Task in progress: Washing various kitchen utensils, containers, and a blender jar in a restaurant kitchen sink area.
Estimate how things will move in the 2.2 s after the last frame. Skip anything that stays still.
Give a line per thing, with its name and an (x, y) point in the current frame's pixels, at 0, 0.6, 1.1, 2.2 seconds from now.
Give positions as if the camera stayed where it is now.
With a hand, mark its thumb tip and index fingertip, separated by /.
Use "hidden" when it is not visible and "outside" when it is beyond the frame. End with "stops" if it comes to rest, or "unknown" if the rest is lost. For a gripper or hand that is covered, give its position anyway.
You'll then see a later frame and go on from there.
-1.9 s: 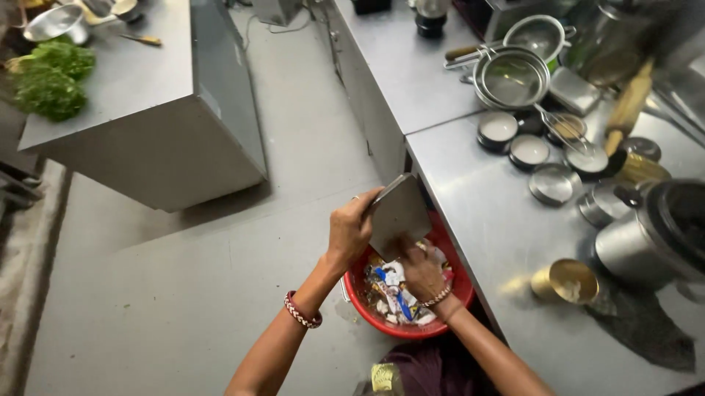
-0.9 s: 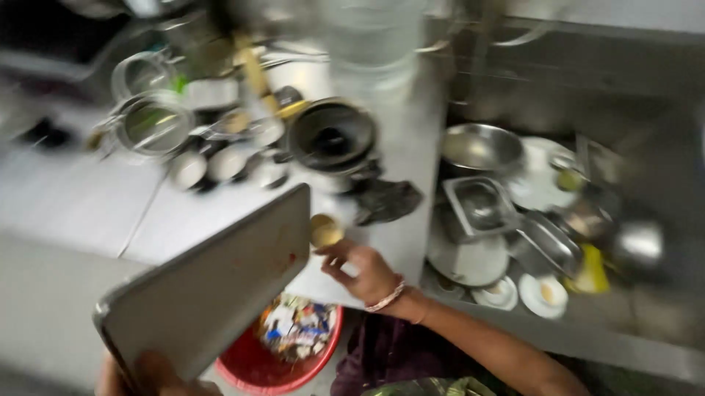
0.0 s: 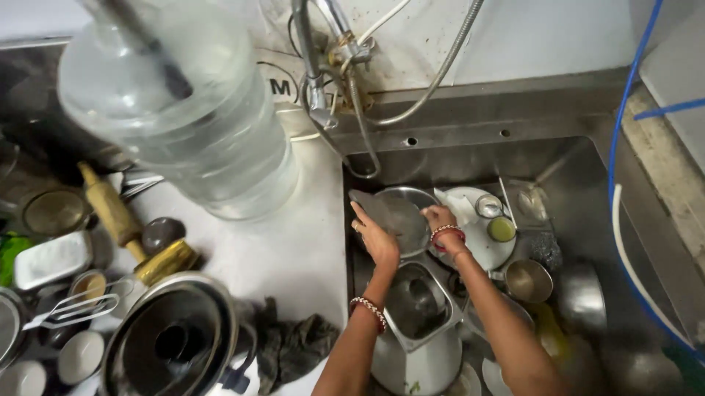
crumpled white wrapper: (460, 207) (460, 207) (463, 219) outside
left hand: (383, 231)/(349, 205) (378, 243)/(350, 227) (374, 244)/(349, 230) outside
right hand: (427, 209)/(427, 206) (411, 211)/(410, 211) (435, 255)/(437, 229) (368, 339)/(362, 325)

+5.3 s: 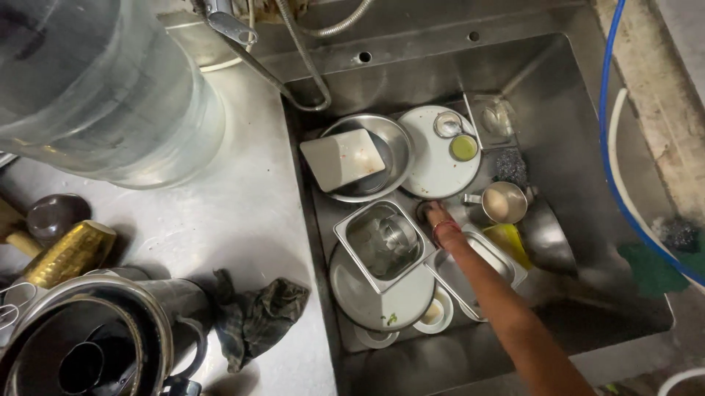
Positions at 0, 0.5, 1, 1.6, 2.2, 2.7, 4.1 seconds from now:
green food scraps: hidden hidden (434, 195) outside hidden hidden hidden
right hand: (433, 219)/(430, 212) (436, 218)/(431, 211) (439, 199)/(433, 195) outside (362, 300)/(358, 304) (444, 221)/(440, 216) (382, 221)/(381, 218)

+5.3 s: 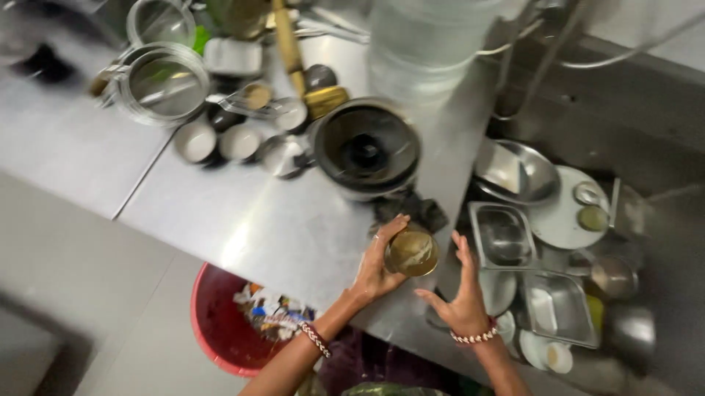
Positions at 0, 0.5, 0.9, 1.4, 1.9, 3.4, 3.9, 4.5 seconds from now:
brass cup: (412, 253) (510, 207) (538, 167) (559, 125) (570, 124) (550, 125) (537, 147) (554, 162)
left hand: (417, 269)/(404, 223) (523, 234)/(497, 187) (551, 192)/(523, 151) (574, 149)/(555, 107) (585, 150)/(562, 102) (573, 145)/(541, 106) (537, 182)/(516, 139) (355, 182)/(302, 158)
right hand: (420, 289)/(462, 238) (526, 76)/(575, 48) (563, 59)/(565, 45) (553, 138)/(556, 137) (565, 121)/(567, 126) (553, 102)/(546, 121) (526, 164)/(532, 168) (535, 181)/(538, 178)

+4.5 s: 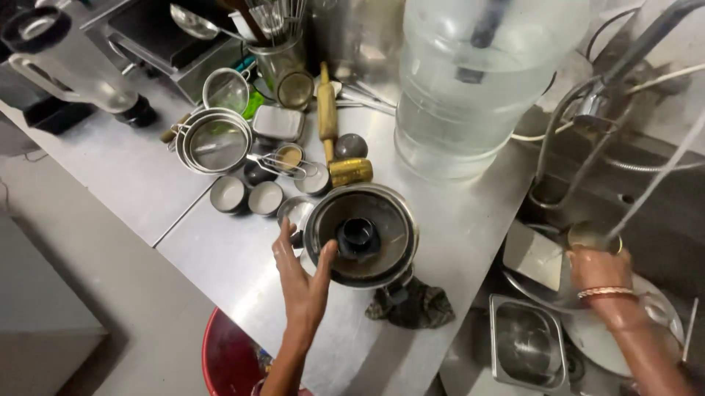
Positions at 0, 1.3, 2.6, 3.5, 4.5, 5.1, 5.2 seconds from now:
brass cup: (593, 241) (561, 264) stops
steel blender jar: (361, 244) (452, 228) (440, 199) stops
clear black-rimmed blender lid: (359, 234) (476, 192) (572, 213) (545, 238) (562, 264) stops
small black lid cap: (357, 233) (466, 189) (567, 215) (577, 218) (599, 199) stops
left hand: (336, 244)/(287, 213) (456, 182)/(434, 156) (549, 228)/(531, 202) (533, 243)/(507, 221) (600, 190)/(599, 184) (614, 167)/(600, 179) (620, 174)/(607, 179)
right hand: (567, 259)/(572, 256) (501, 208)/(508, 197) (599, 233)/(594, 217) (561, 234)/(572, 211) (592, 206)/(586, 208) (615, 193)/(601, 190) (611, 192)/(595, 191)

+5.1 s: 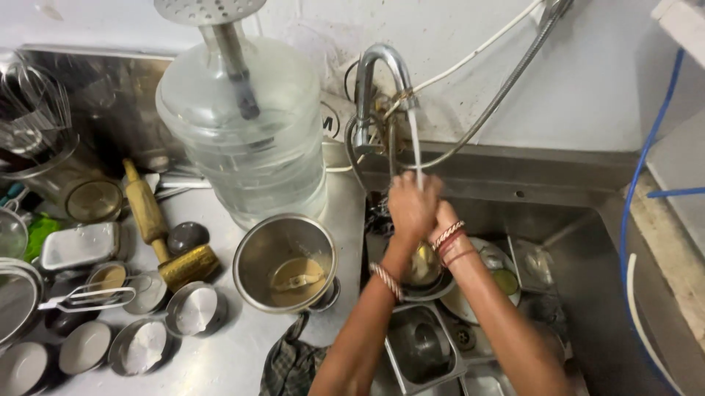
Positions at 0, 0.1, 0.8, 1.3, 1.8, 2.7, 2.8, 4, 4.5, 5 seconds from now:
clear black-rimmed blender lid: (419, 268) (419, 268) (419, 268) (419, 268) (419, 268) (419, 268) (412, 273) (416, 218) (415, 204) (422, 232)
small black lid cap: (417, 208) (417, 209) (417, 213) (414, 222) (420, 207) (340, 238) (247, 222) (136, 253) stops
left hand: (414, 175)/(412, 186) (420, 180)/(415, 185) (413, 182)/(424, 183) (407, 205)/(417, 209) (413, 219)/(411, 214) (337, 234)/(331, 210) (244, 222)/(235, 206) (401, 208)/(381, 209) (403, 212)/(393, 205) (412, 221)/(404, 219)
right hand: (427, 192)/(418, 194) (424, 193)/(414, 196) (416, 206)/(424, 201) (422, 220)/(426, 220) (423, 218)/(424, 216) (402, 214)/(387, 218) (398, 264)/(396, 259) (408, 232)/(405, 228) (406, 240)/(407, 239) (410, 244)/(411, 232)

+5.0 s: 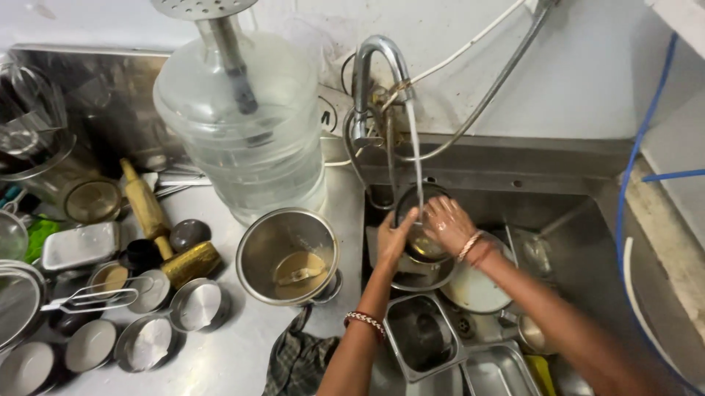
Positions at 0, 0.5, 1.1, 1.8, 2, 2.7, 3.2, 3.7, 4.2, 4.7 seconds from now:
clear black-rimmed blender lid: (425, 221) (422, 222) (409, 211) (427, 214) (409, 217) (402, 216) (421, 202) (425, 217) (417, 214) (417, 211)
left hand: (415, 211)/(406, 209) (404, 216)/(390, 208) (396, 226)/(387, 221) (418, 238)/(396, 217) (421, 233)/(385, 213) (421, 245)/(379, 207) (398, 251)/(384, 223) (388, 253)/(376, 228) (402, 263)/(393, 235) (420, 235)/(394, 208)
right hand: (413, 234)/(413, 222) (423, 251)/(422, 242) (457, 266)/(454, 238) (414, 193)/(414, 195) (417, 195)/(416, 200) (408, 198)/(407, 200) (410, 229)/(413, 208) (420, 251)/(413, 239) (443, 196)/(441, 189) (447, 197)/(440, 194)

